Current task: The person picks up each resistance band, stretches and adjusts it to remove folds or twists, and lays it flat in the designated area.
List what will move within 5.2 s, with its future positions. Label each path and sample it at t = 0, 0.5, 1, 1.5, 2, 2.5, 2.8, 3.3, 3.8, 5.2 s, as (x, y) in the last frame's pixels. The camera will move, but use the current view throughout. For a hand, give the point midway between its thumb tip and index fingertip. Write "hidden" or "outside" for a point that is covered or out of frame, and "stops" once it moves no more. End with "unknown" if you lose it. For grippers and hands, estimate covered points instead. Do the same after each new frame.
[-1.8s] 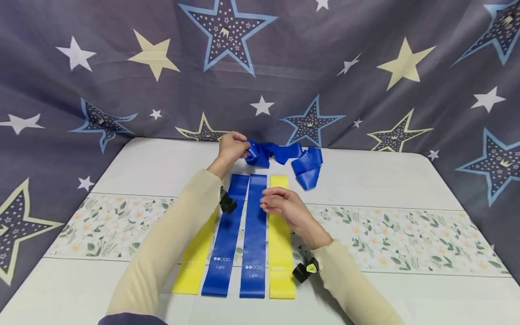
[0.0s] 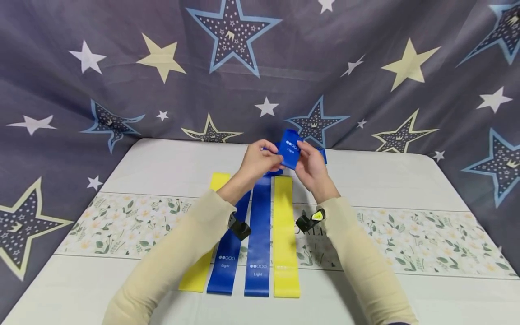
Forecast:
blue resistance band: (290, 148) (302, 160) (306, 169) (308, 182) (311, 196) (311, 203) (311, 211) (312, 220) (311, 231) (311, 233)
left hand: (275, 155) (285, 172) (286, 183) (284, 208) (289, 231) (291, 245) (292, 253) (298, 270) (304, 287) (313, 287)
right hand: (291, 140) (302, 140) (312, 142) (318, 147) (323, 149) (318, 153) (314, 159) (314, 164) (311, 171) (306, 175)

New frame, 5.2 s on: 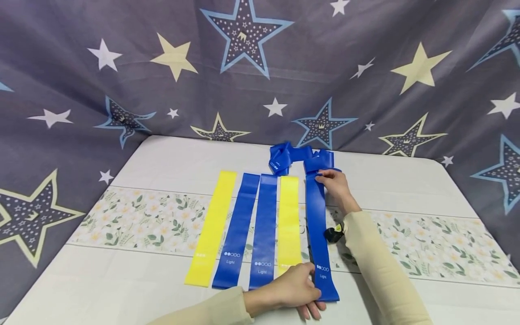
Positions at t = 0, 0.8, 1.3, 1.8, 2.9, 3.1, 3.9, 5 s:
left hand: (317, 286) (310, 273) (309, 275) (308, 274) (299, 254) (293, 244) (274, 185) (267, 162)
right hand: (312, 176) (309, 178) (309, 178) (308, 180) (316, 168) (317, 169) (295, 175) (292, 179)

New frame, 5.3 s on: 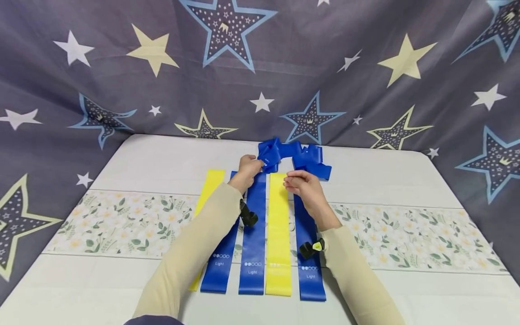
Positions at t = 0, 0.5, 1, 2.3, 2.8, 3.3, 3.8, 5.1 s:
blue resistance band: (273, 153) (273, 153) (273, 152) (276, 150) (278, 151) (277, 151) (277, 149) (269, 138)
left hand: (254, 160) (256, 162) (263, 163) (261, 151) (262, 144) (259, 140) (261, 133) (270, 111)
right hand: (282, 176) (284, 178) (285, 180) (288, 183) (283, 177) (280, 178) (277, 180) (267, 139)

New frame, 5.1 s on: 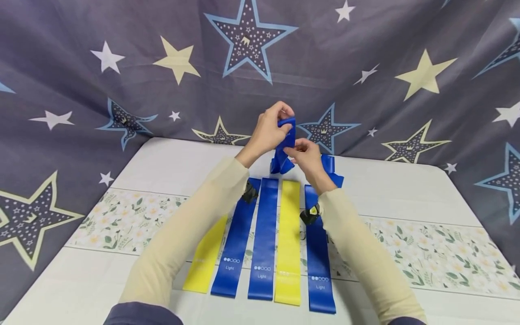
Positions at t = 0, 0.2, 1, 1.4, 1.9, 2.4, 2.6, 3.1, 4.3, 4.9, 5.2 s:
blue resistance band: (284, 146) (284, 145) (284, 148) (284, 149) (290, 142) (297, 133) (301, 135) (295, 155) (299, 178) (298, 193) (298, 202)
left hand: (286, 120) (283, 116) (271, 114) (273, 122) (280, 138) (302, 149) (292, 141) (278, 141) (292, 147) (291, 151) (292, 153)
right hand: (282, 147) (284, 143) (296, 129) (294, 121) (299, 107) (304, 101) (309, 108) (309, 156) (298, 217) (296, 242) (295, 255)

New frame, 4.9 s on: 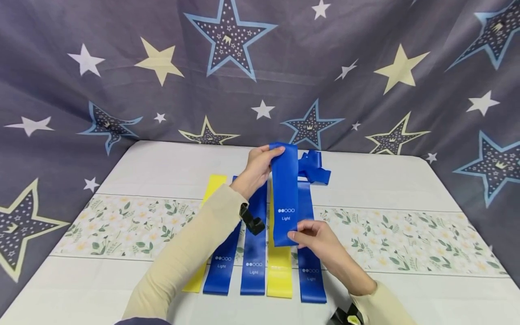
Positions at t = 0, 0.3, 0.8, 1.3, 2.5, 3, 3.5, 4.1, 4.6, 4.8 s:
blue resistance band: (285, 187) (285, 196) (288, 206) (300, 215) (330, 238) stops
left hand: (278, 147) (279, 149) (283, 156) (289, 163) (314, 182) (310, 183) (309, 178) (296, 169) stops
right hand: (286, 234) (286, 247) (292, 257) (303, 268) (339, 289) (345, 289) (349, 285) (337, 255) (321, 221) (315, 215)

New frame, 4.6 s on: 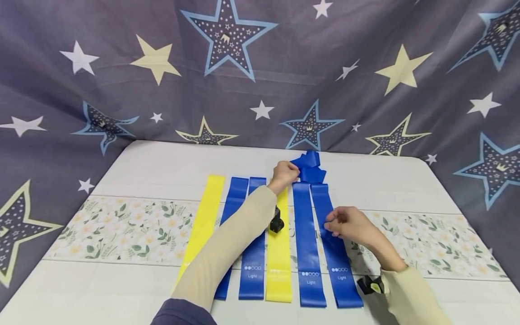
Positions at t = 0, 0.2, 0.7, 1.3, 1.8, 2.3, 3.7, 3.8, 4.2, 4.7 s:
blue resistance band: (310, 167) (310, 167) (310, 166) (312, 165) (309, 167) (311, 154) (321, 136) (321, 136) (324, 140) (329, 145)
left hand: (293, 171) (295, 173) (296, 171) (308, 160) (306, 153) (295, 160) (303, 155) (303, 155) (296, 146) (291, 151)
right hand: (321, 224) (314, 218) (308, 208) (310, 169) (312, 159) (318, 142) (332, 96) (332, 96) (338, 105) (348, 110)

